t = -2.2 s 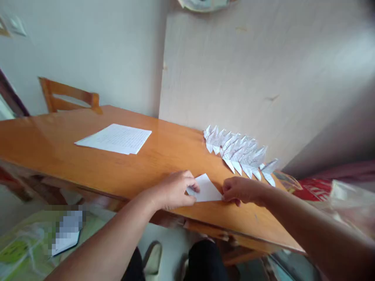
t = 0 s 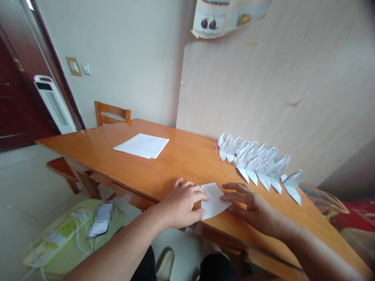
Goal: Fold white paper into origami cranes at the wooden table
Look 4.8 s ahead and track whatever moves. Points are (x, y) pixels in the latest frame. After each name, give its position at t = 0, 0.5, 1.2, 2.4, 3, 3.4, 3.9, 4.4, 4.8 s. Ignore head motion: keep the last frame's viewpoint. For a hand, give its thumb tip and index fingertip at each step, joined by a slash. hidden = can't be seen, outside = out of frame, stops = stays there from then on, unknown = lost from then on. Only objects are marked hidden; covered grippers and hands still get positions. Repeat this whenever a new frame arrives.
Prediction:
left hand: (204, 213)/(211, 204) (204, 215)/(209, 205) (205, 215)/(208, 209) (209, 215)/(216, 206) (207, 208)/(213, 209) (203, 198)/(213, 193) (204, 199)/(219, 188) stops
right hand: (230, 207)/(221, 201) (221, 197)/(219, 200) (215, 195)/(222, 199) (216, 196)/(222, 197) (216, 196)/(221, 196) (215, 196)/(220, 196) (214, 196)/(220, 195) (215, 195)/(221, 194) (219, 194)/(222, 195)

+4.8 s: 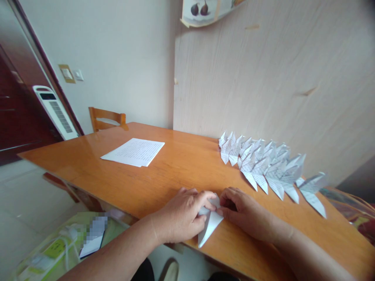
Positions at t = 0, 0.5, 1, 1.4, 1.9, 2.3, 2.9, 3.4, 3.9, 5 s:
left hand: (202, 217)/(218, 201) (202, 217)/(216, 199) (201, 218)/(214, 208) (204, 218)/(214, 219) (206, 217)/(209, 219) (205, 216)/(210, 219) (207, 218)/(219, 222) (207, 220)/(218, 222) (208, 229)/(219, 220) (202, 244)/(219, 219)
right hand: (222, 208)/(225, 210) (222, 209)/(225, 210) (225, 209)/(226, 211) (224, 210)/(226, 214) (227, 212)/(227, 213) (226, 211)/(226, 213) (224, 210)/(226, 212) (219, 235)/(212, 243) (221, 245)/(206, 236) (219, 253)/(203, 240)

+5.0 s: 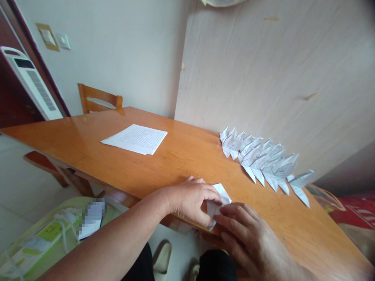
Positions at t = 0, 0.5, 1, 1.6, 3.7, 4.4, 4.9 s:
left hand: (212, 226)/(225, 206) (211, 227)/(225, 206) (212, 228)/(226, 207) (211, 228)/(226, 207) (220, 226)/(224, 209) (217, 225)/(223, 209) (217, 224)/(222, 210)
right hand: (228, 234)/(214, 223) (226, 240)/(216, 219) (224, 242)/(214, 224) (215, 250)/(212, 226) (229, 245)/(217, 235) (231, 213)/(223, 205) (237, 209)/(229, 208)

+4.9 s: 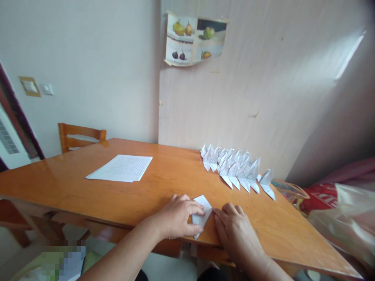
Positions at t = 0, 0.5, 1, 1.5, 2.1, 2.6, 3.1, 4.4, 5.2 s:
folded white paper: (202, 214) (201, 214) (201, 214) (200, 214) (199, 215) (201, 216) (200, 229) (218, 260) outside
left hand: (202, 234)/(206, 220) (201, 230)/(207, 220) (201, 230)/(207, 220) (202, 229)/(205, 222) (212, 264)/(206, 217) (208, 257)/(206, 216) (208, 251)/(207, 231) outside/(202, 246) (184, 280)/outside
right hand: (218, 216)/(213, 217) (215, 216)/(211, 218) (214, 215)/(212, 215) (213, 221)/(208, 209) (209, 224)/(204, 213) (218, 221)/(214, 212) (221, 257)/(213, 260) unknown

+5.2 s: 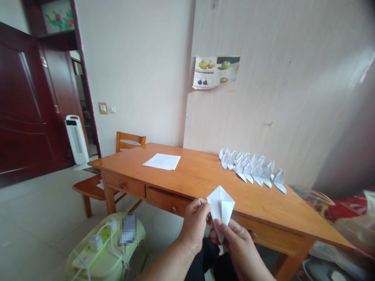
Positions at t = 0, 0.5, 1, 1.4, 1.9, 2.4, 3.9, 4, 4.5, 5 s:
folded white paper: (221, 208) (216, 212) (216, 209) (214, 209) (218, 212) (217, 212) (210, 204) (209, 203) (209, 204) (206, 203)
left hand: (211, 206)/(208, 216) (201, 196)/(202, 204) (222, 208)/(221, 221) (220, 207)/(221, 210) (225, 210)/(228, 208) (223, 209)/(227, 205) (215, 202)/(213, 210) (214, 201)/(212, 208) (209, 197)/(210, 202) (206, 194)/(208, 197)
right hand: (218, 220)/(214, 231) (216, 224)/(213, 241) (215, 223)/(213, 238) (226, 215)/(222, 226) (230, 208)/(231, 221) (235, 206)/(228, 218) (213, 219)/(210, 236) (213, 220)/(211, 237) (213, 221)/(212, 239) (211, 221)/(208, 237)

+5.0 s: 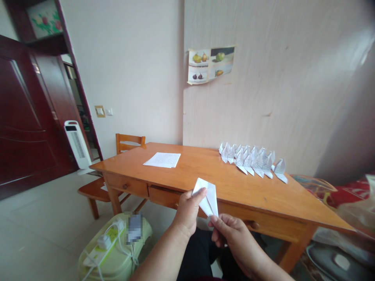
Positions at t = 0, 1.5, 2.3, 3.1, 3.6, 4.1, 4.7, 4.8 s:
folded white paper: (207, 197) (210, 214) (213, 203) (215, 208) (201, 196) (214, 199) (222, 187) (222, 185)
left hand: (206, 189)/(208, 192) (204, 205)/(209, 202) (212, 198)/(214, 201) (215, 200)/(215, 201) (201, 189)/(199, 188) (216, 191)/(217, 190) (222, 179)/(224, 180) (223, 177)/(224, 178)
right hand: (213, 215)/(210, 230) (218, 220)/(217, 238) (219, 214)/(219, 231) (216, 211)/(215, 223) (216, 223)/(218, 237) (222, 193)/(220, 195) (224, 177)/(228, 185) (225, 176)/(227, 183)

